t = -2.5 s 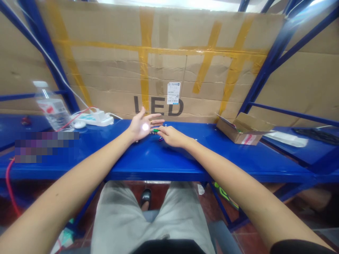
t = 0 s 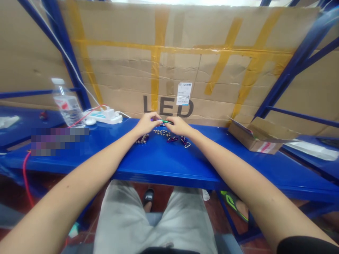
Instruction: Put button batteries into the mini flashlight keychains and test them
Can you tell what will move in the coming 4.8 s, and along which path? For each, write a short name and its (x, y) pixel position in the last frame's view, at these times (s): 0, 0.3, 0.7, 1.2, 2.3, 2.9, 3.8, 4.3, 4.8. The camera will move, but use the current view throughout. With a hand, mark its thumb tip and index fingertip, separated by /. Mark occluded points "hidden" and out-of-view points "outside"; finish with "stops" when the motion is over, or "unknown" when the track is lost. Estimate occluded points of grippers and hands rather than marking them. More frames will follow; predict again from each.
green mini flashlight keychain: (166, 122) (168, 123) (173, 125) (175, 126) (167, 126) (170, 128) stops
purple mini flashlight body: hidden hidden hidden hidden hidden (150, 130) (171, 122) (175, 123) (174, 122)
left hand: (163, 121)/(161, 121) (165, 124)/(163, 122) (156, 107)/(166, 119) (164, 121)/(165, 122) (156, 123)/(157, 123) (154, 136)/(154, 134) (172, 132)/(174, 118) (168, 134)/(168, 137) (167, 136)/(168, 137)

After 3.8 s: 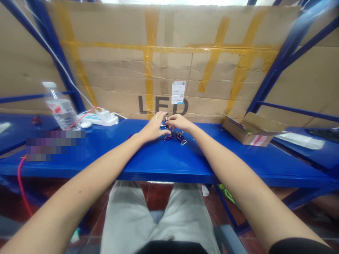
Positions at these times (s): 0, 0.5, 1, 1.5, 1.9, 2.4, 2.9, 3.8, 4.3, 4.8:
left hand: (169, 130)/(169, 117) (165, 133)/(165, 136) (164, 135)/(165, 136) (160, 125)/(160, 125) (164, 127)/(163, 127) (164, 126)/(163, 126) (164, 125)/(163, 125) (156, 123)/(158, 123) (160, 130)/(163, 131) (165, 132)/(164, 134)

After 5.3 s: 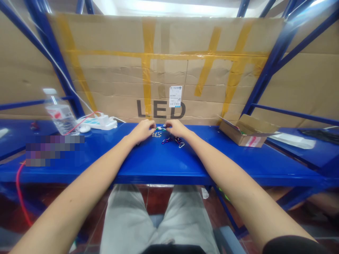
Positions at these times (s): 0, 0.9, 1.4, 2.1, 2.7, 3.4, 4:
left hand: (155, 129)/(156, 130) (162, 128)/(163, 127) (162, 128)/(163, 127) (158, 134)/(161, 135) (160, 138)/(161, 140) (160, 135)/(163, 134) (160, 131)/(163, 130)
right hand: (169, 129)/(164, 129) (160, 130)/(159, 129) (164, 129)/(160, 128) (167, 131)/(165, 128) (168, 132)/(165, 129) (167, 133)/(164, 132) (165, 135)/(160, 133)

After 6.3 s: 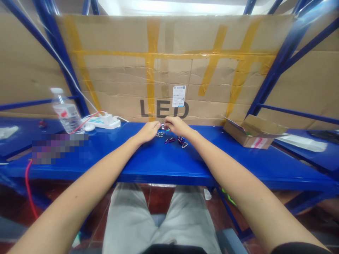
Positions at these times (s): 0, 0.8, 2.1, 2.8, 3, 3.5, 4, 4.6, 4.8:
purple mini flashlight body: (163, 126) (165, 126) (160, 126) (164, 132) (168, 133) (157, 127) (157, 134) stops
purple end cap with carabiner: (170, 140) (170, 140) (170, 140) (170, 141) (173, 140) (168, 135) (161, 136) stops
left hand: (161, 123)/(159, 131) (165, 126)/(165, 129) (160, 127)/(161, 126) (169, 137)/(168, 136) (175, 136)/(173, 136) (158, 128)/(158, 129) (156, 135)/(156, 136) (157, 133)/(152, 138) (158, 135)/(153, 138)
right hand: (168, 124)/(165, 128) (166, 126)/(169, 126) (173, 141)/(171, 139) (177, 130)/(174, 130) (177, 128)/(175, 126) (168, 134)/(166, 134) (162, 136)/(160, 139) (163, 137)/(159, 138) (164, 138)/(160, 138)

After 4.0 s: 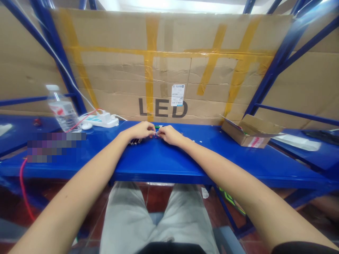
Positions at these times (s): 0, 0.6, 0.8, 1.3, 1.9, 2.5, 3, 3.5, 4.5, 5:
purple mini flashlight body: (155, 133) (155, 133) (156, 133) (157, 132) (157, 129) (161, 124) (156, 127) stops
left hand: (155, 134)/(155, 135) (155, 132)/(150, 137) (156, 134)/(152, 137) (157, 134)/(154, 138) (154, 130)/(155, 131) (163, 126)/(163, 123) (144, 106)/(159, 114) (145, 106)/(160, 114) (149, 107)/(163, 117) (149, 107)/(162, 118)
right hand: (160, 135)/(158, 138) (161, 136)/(157, 137) (163, 137)/(158, 137) (163, 136)/(159, 137) (163, 130)/(160, 130) (160, 128)/(161, 128) (159, 128)/(155, 124) stops

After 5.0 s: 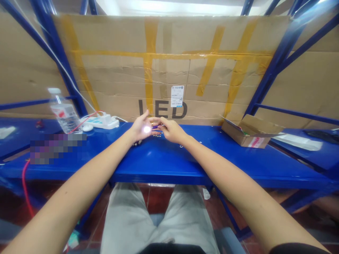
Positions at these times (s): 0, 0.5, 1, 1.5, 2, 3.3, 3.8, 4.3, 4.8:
left hand: (149, 109)/(161, 120) (149, 109)/(161, 119) (147, 108)/(159, 118) (148, 108)/(160, 119) (148, 109)/(161, 119) (154, 113)/(160, 119) (160, 126)/(159, 124) (156, 129)/(156, 127) (155, 129)/(155, 128)
right hand: (160, 127)/(156, 126) (160, 126)/(156, 126) (160, 126)/(156, 125) (160, 126)/(157, 125) (161, 124)/(157, 124) (162, 123)/(159, 122) (166, 125)/(164, 121) (168, 127)/(164, 129) (170, 130)/(166, 132)

